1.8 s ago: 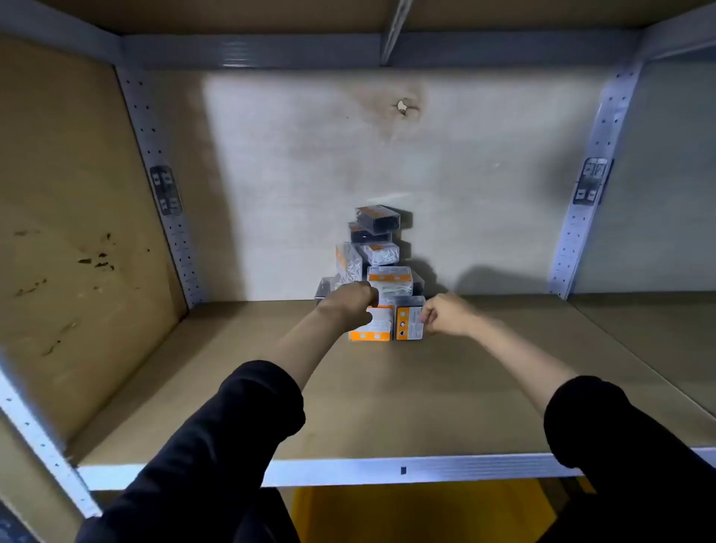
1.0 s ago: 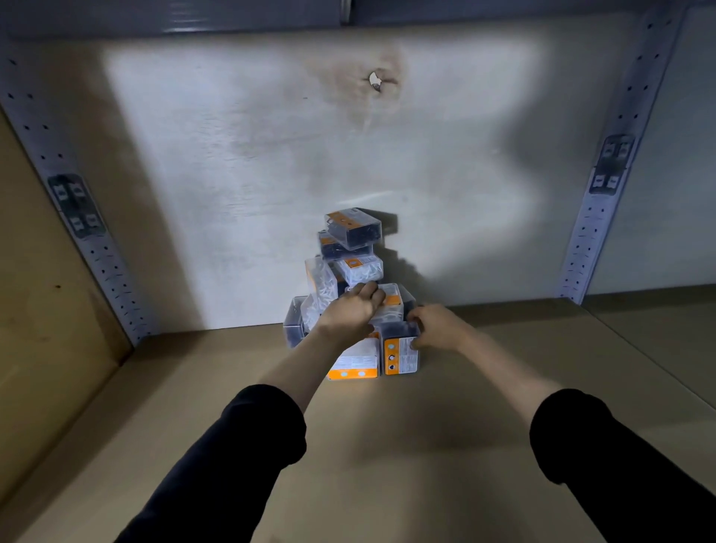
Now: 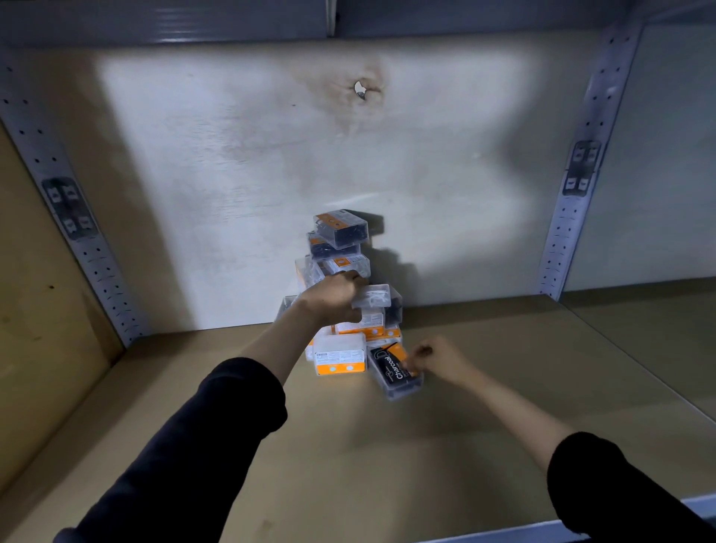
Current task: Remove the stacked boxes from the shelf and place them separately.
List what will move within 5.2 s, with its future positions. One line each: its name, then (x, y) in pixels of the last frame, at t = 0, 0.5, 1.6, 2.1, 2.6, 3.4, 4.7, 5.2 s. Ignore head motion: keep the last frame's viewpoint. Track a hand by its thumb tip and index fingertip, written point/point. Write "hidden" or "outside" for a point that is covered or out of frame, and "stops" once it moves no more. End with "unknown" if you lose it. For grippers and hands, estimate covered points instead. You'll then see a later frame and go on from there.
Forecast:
black Charcoal floss box: (395, 371) (395, 367) (404, 362) (509, 370) (566, 401) (561, 401) (574, 386) (574, 386)
blue Round floss box: (369, 297) (356, 302) (354, 306) (397, 372) (452, 406) stops
left hand: (357, 311)/(365, 281) (352, 302)/(357, 289) (354, 304)/(355, 285) (392, 371)/(397, 347) (451, 404)/(454, 373) (451, 399)/(452, 373) (330, 340)/(335, 322) (326, 366)/(329, 345)
right hand: (401, 368)/(410, 370) (392, 368)/(411, 364) (399, 363)/(403, 347) (499, 370)/(501, 343) (559, 402)/(554, 370) (552, 388)/(547, 364) (371, 313)/(369, 300) (363, 328)/(363, 310)

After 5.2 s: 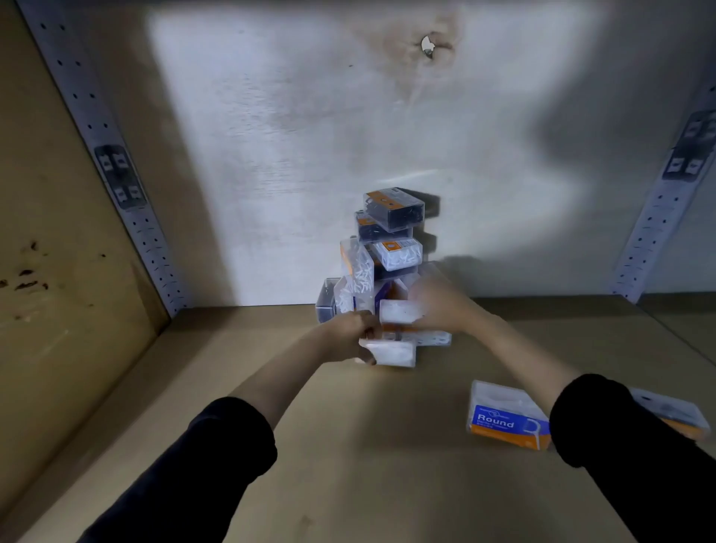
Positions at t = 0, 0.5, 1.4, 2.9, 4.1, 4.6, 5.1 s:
blue Round floss box: (388, 350) (381, 366) (379, 367) (386, 389) (484, 434) (486, 428) (486, 428)
purple Smooth floss box: (403, 315) (410, 322) (405, 322) (428, 315) (488, 321) (344, 353) (275, 395)
left hand: (369, 357)/(372, 334) (362, 351)/(371, 334) (369, 364)/(381, 334) (377, 391)/(391, 357) (461, 431)/(464, 395) (243, 421)/(249, 409) (216, 432)/(204, 403)
right hand: (411, 320)/(411, 300) (423, 316)/(419, 301) (414, 331)/(406, 301) (430, 323)/(431, 298) (490, 330)/(489, 294) (350, 363)/(347, 325) (277, 409)/(277, 369)

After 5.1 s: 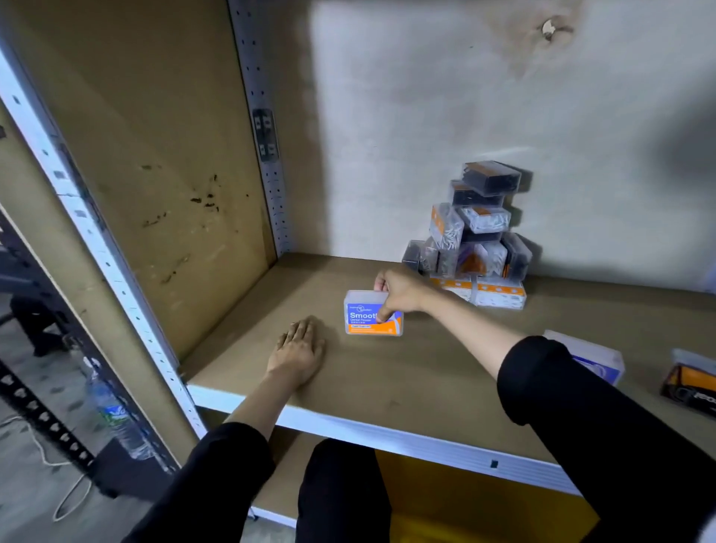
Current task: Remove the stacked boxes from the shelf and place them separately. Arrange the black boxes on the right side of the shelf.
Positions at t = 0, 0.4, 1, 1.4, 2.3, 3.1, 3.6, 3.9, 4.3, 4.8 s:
purple Smooth floss box: (374, 313) (366, 329) stops
black Charcoal floss box: (492, 178) (492, 178) (492, 178) (492, 178) (481, 172) (494, 170) (506, 196) (517, 222) (532, 239) (575, 265)
blue Round floss box: (446, 226) (446, 226) (446, 226) (446, 226) (446, 216) (432, 231) (430, 247) (440, 259) (456, 280) (511, 370)
left hand: (321, 337)/(311, 317) (320, 338)/(310, 318) (321, 337)/(312, 319) (340, 278)/(343, 271) (471, 216)/(436, 205) (436, 225)/(420, 223) (432, 239)/(419, 233) (442, 252)/(431, 246) (460, 279)/(449, 268) (495, 361)/(508, 339)
right hand: (376, 323)/(376, 296) (369, 337)/(370, 313) (369, 313)/(378, 302) (428, 268)/(426, 260) (477, 191)/(486, 165) (494, 173)/(506, 167) (505, 195)/(522, 187) (515, 220)/(527, 215) (533, 239)/(548, 235) (575, 261)/(592, 255)

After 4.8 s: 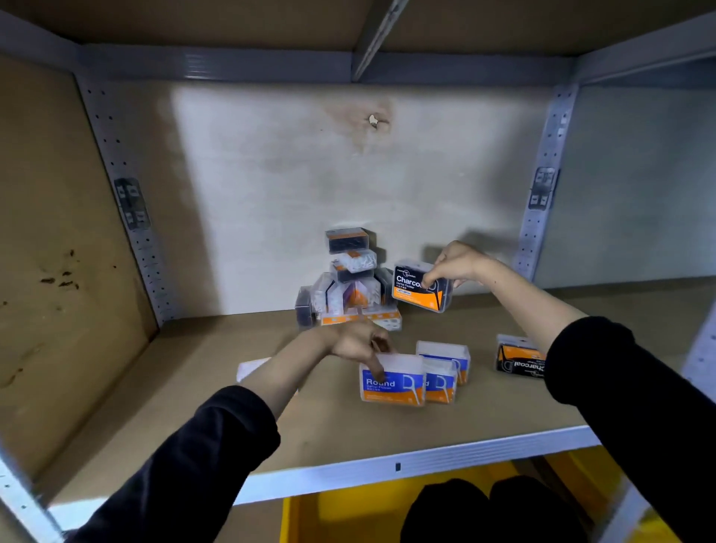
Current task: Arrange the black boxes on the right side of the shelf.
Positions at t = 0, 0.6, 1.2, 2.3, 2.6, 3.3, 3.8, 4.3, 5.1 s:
black Charcoal floss box: (422, 288) (471, 300) (526, 329) (541, 382) stops
blue Round floss box: (393, 380) (422, 402) stops
purple Smooth floss box: (356, 261) (356, 261) (356, 261) (356, 261) (356, 261) (356, 261) (356, 261) (353, 260) (372, 249)
left hand: (381, 376)/(389, 355) (413, 398)/(421, 371) (488, 374)/(486, 365) (511, 406)/(488, 381) (513, 406)/(489, 381) (487, 347)/(478, 341) (393, 288)/(389, 281) (332, 249)/(337, 227) (335, 247)/(323, 240)
right hand: (420, 285)/(432, 278) (470, 299)/(478, 293) (527, 332)/(541, 319) (547, 390)/(559, 370) (547, 369)/(554, 360) (473, 312)/(472, 310) (404, 279)/(405, 275) (361, 268)/(361, 251) (377, 250)/(385, 243)

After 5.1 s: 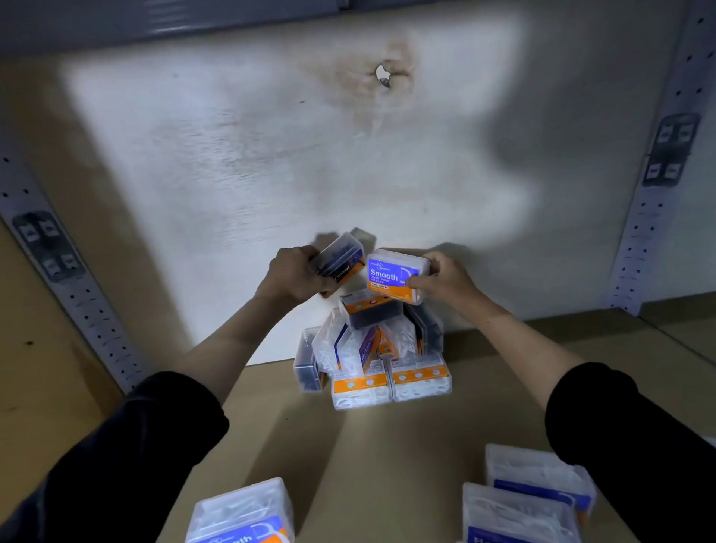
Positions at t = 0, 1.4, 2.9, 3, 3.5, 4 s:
black Charcoal floss box: (339, 262) (241, 357) (350, 388) (400, 375) (590, 387) (613, 392)
purple Smooth floss box: (397, 277) (310, 462) outside stops
left hand: (340, 284)/(323, 271) (224, 352)/(223, 333) (328, 375)/(328, 345) (372, 368)/(371, 336) (563, 376)/(546, 346) (594, 387)/(563, 357)
right hand: (405, 278)/(417, 263) (309, 487)/(326, 451) (358, 522)/(369, 485) (441, 507)/(441, 474) outside/(622, 528) outside/(590, 502)

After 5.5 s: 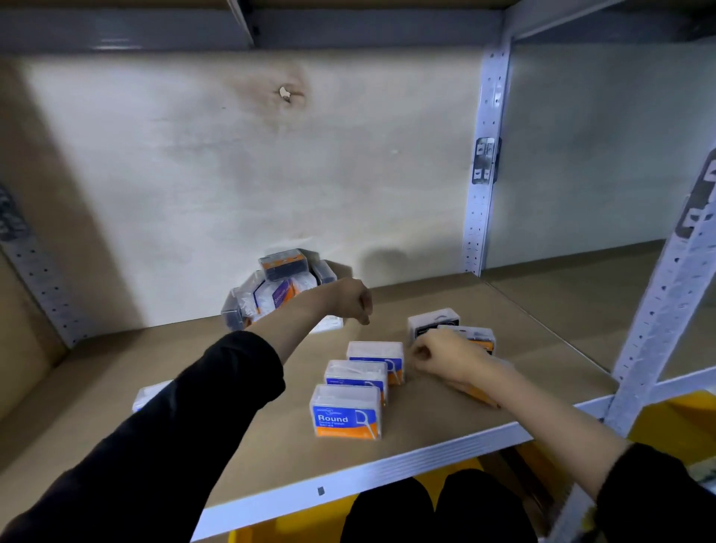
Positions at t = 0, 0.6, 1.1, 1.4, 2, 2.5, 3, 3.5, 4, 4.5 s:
black Charcoal floss box: (284, 264) (284, 264) (287, 260) (290, 263) (279, 254) (273, 264) (315, 277) (372, 278) (405, 306) (417, 314)
black Charcoal floss box: (323, 272) (323, 272) (320, 275) (323, 279) (326, 283) (344, 277) (399, 276) (462, 274) (510, 314) (502, 330)
left hand: (366, 319)/(367, 312) (278, 300)/(283, 295) (281, 269)/(281, 249) (285, 274)/(282, 255) (280, 259)/(270, 251) (267, 261)/(262, 258) (308, 269)/(312, 257) (368, 277)/(367, 258) (404, 303)/(396, 291) (414, 312)/(409, 297)
right hand: (412, 356)/(411, 354) (353, 309)/(352, 303) (324, 271)/(335, 270) (311, 277)/(327, 277) (322, 284)/(331, 276) (338, 272)/(348, 271) (401, 273)/(405, 275) (464, 274)/(468, 272) (514, 317)/(516, 308) (501, 330)/(506, 323)

